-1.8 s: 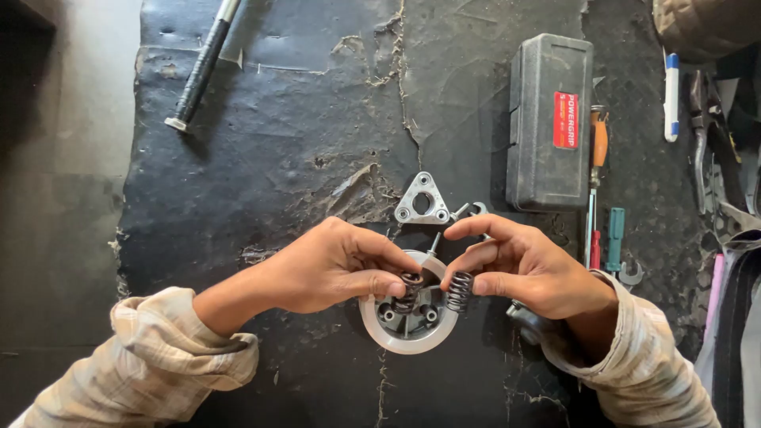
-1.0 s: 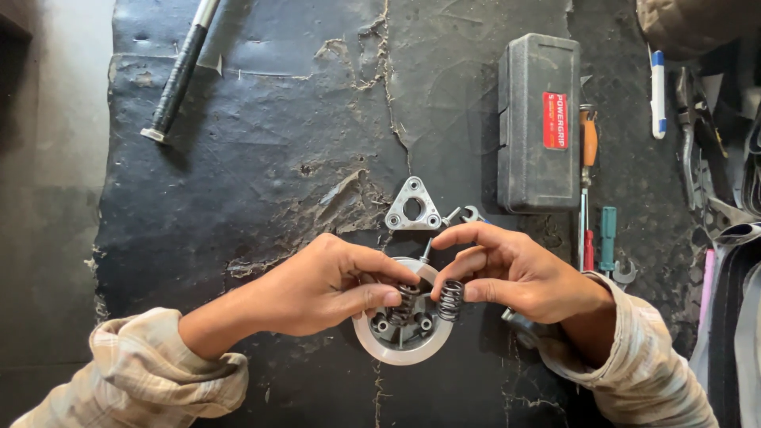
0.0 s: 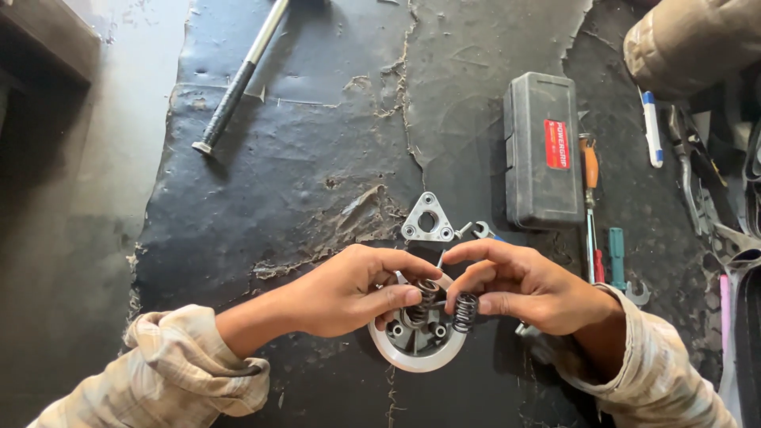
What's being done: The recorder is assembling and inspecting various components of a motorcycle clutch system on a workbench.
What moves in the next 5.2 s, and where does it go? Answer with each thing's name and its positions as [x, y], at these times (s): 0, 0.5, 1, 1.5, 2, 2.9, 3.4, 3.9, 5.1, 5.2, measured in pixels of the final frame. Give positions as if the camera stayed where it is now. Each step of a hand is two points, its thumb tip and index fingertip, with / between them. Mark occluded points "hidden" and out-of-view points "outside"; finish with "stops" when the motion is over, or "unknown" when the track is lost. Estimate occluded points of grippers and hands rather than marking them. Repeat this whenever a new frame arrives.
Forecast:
steel coil spring: [427, 292] [429, 294] [422, 292] [424, 292] [424, 297] [395, 245] [393, 248] hidden [394, 245] [394, 245]
steel coil spring: [465, 313] [464, 312] [463, 307] [470, 304] [469, 315] [468, 266] stops
steel coil spring: [417, 313] [418, 318] [418, 311] [418, 311] hidden hidden hidden hidden [435, 170] [437, 168]
left hand: [418, 295]/[436, 280] [420, 300]/[439, 283] [416, 291]/[436, 277] [419, 293]/[437, 281] [418, 301]/[433, 287] [390, 257]/[398, 233] [388, 262]/[398, 238] [413, 312]/[416, 263] [435, 183]/[441, 159] [437, 184]/[441, 156]
right hand: [481, 308]/[447, 260] [481, 310]/[446, 256] [480, 307]/[444, 263] [484, 322]/[466, 294] [476, 341]/[473, 306] [460, 282]/[466, 255] [458, 286]/[461, 253] [486, 270]/[475, 242] [478, 250]/[482, 232] [479, 250]/[483, 232]

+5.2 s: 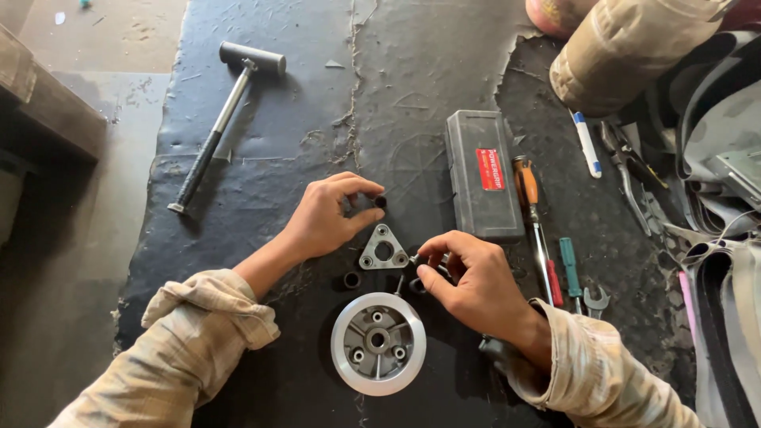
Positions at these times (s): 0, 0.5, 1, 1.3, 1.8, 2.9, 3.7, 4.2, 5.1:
round aluminium clutch hub: [378, 344] [378, 344] [378, 344] [378, 344] [367, 344] [369, 352] [379, 349] [381, 348] [384, 363]
clutch pressure plate with three posts: hidden hidden hidden hidden hidden hidden hidden [331, 362] [344, 383]
left hand: [380, 216]/[381, 191] [367, 221]/[361, 196] [335, 407]/[336, 287] [342, 410]/[340, 294] [339, 402]/[340, 295] [350, 404]/[344, 308] [359, 410]/[358, 306] [356, 412]/[351, 298] outside/[346, 326]
right hand: [422, 273]/[423, 255] [420, 273]/[419, 256] [395, 361]/[383, 284] [401, 421]/[365, 291] [400, 402]/[358, 291] [393, 421]/[348, 302] [387, 404]/[360, 295] [390, 408]/[355, 292] [374, 427]/[359, 299]

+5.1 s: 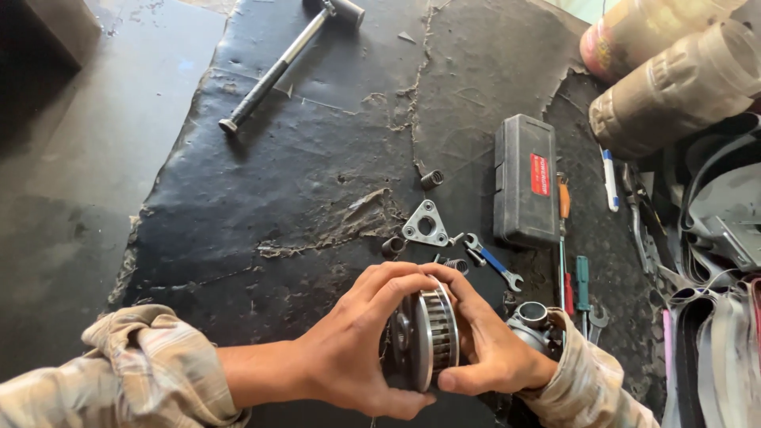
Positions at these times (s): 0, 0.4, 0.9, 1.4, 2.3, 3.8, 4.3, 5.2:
round aluminium clutch hub: [439, 329] [443, 331] [444, 333] [425, 331] [417, 329] [414, 337] [419, 335] [417, 321]
clutch pressure plate with three posts: [410, 338] [412, 338] [412, 339] [396, 335] hidden hidden hidden [404, 382]
left hand: [421, 398]/[433, 282] [418, 399]/[437, 287] [415, 397]/[438, 288] [419, 399]/[440, 278] [403, 324]/[403, 291] [402, 327]/[411, 279] [403, 314]/[415, 294] [395, 306]/[414, 269]
right hand: [448, 378]/[416, 269] [447, 386]/[422, 270] [444, 388]/[421, 272] [414, 400]/[437, 267] [440, 317]/[431, 292] [422, 360]/[415, 280] [423, 368]/[420, 275] outside/[487, 261]

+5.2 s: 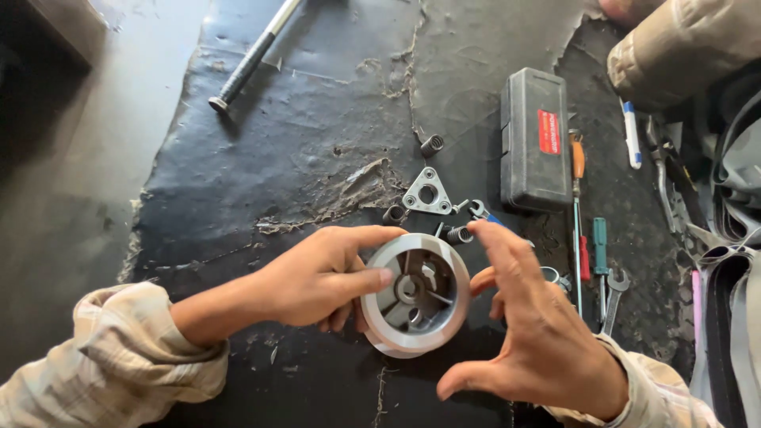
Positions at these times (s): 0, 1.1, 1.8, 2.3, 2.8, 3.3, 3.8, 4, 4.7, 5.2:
round aluminium clutch hub: [414, 291] [296, 300] stops
clutch pressure plate with three posts: [398, 350] [399, 316] [411, 320] [430, 333] [425, 354] [422, 352] [419, 346] [416, 344] [409, 336] [434, 321]
left hand: [388, 276]/[411, 240] [263, 294]/[281, 247] [242, 270]/[217, 231] outside/[388, 388] [415, 406]/[398, 304] [399, 395]/[391, 314] [406, 393]/[389, 305] [406, 394]/[396, 304] [398, 388]/[388, 291] [367, 406]/[387, 378]
right hand: [445, 399]/[481, 226] [402, 380]/[445, 274] [406, 368]/[451, 267] [428, 382]/[469, 273] [446, 417]/[464, 282] [434, 403]/[461, 281] [438, 398]/[454, 280] [447, 361]/[459, 277] [427, 356]/[434, 279] [436, 348]/[452, 286]

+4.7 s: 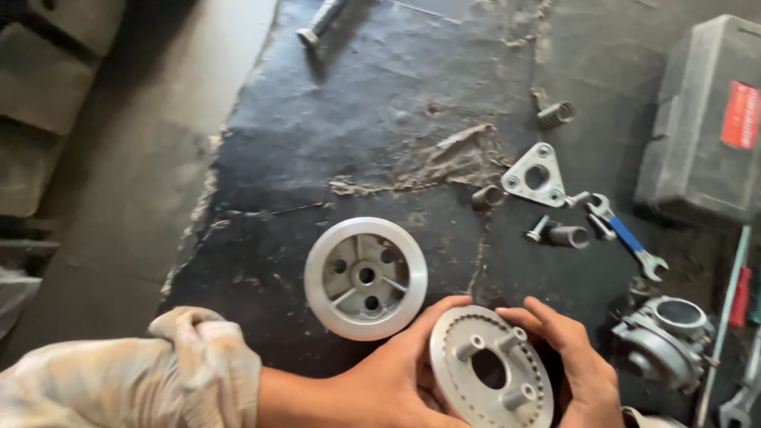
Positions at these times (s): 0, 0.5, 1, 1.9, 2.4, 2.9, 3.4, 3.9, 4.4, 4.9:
round aluminium clutch hub: [365, 278] [365, 278] [379, 286] [387, 305] [345, 280] [362, 305] [358, 293] [371, 288] [411, 319] [401, 295]
clutch pressure plate with three posts: [490, 370] [524, 356] [490, 339] [487, 334] stops
left hand: outside/[470, 303] [423, 427]/[452, 405] [395, 349]/[372, 217] [328, 218]/[466, 269] [294, 218]/[413, 228] [300, 219]/[442, 256] [292, 211]/[436, 249] [308, 200]/[443, 241] [440, 379]/[432, 256] [423, 347]/[423, 259]
right hand: [506, 395]/[531, 303] [518, 387]/[554, 317] [473, 396]/[523, 314] [468, 385]/[517, 298] [473, 400]/[528, 305] [467, 399]/[519, 304] [468, 385]/[511, 303] [471, 372]/[515, 301] [480, 385]/[533, 303] [482, 386]/[533, 301]

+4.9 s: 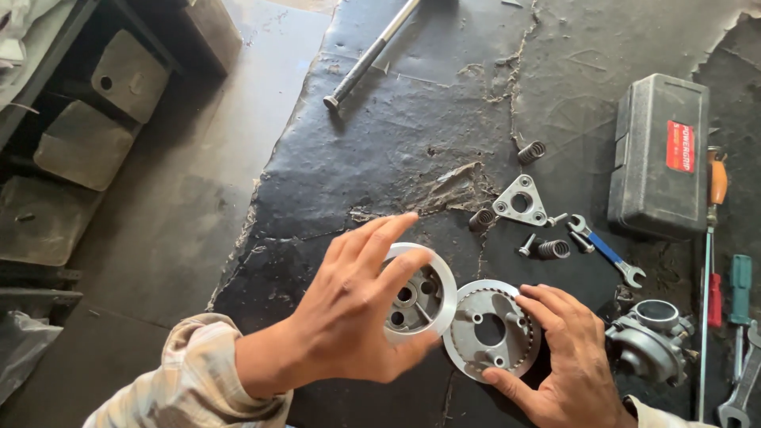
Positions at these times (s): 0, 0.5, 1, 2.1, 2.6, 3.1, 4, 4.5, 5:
left hand: [430, 330]/[426, 253] [386, 311]/[392, 299] [385, 313]/[396, 300] [382, 309]/[391, 299] [389, 310]/[393, 298] [374, 308]/[391, 296] [397, 297]/[412, 239] [392, 290]/[416, 234] [395, 301]/[391, 285]

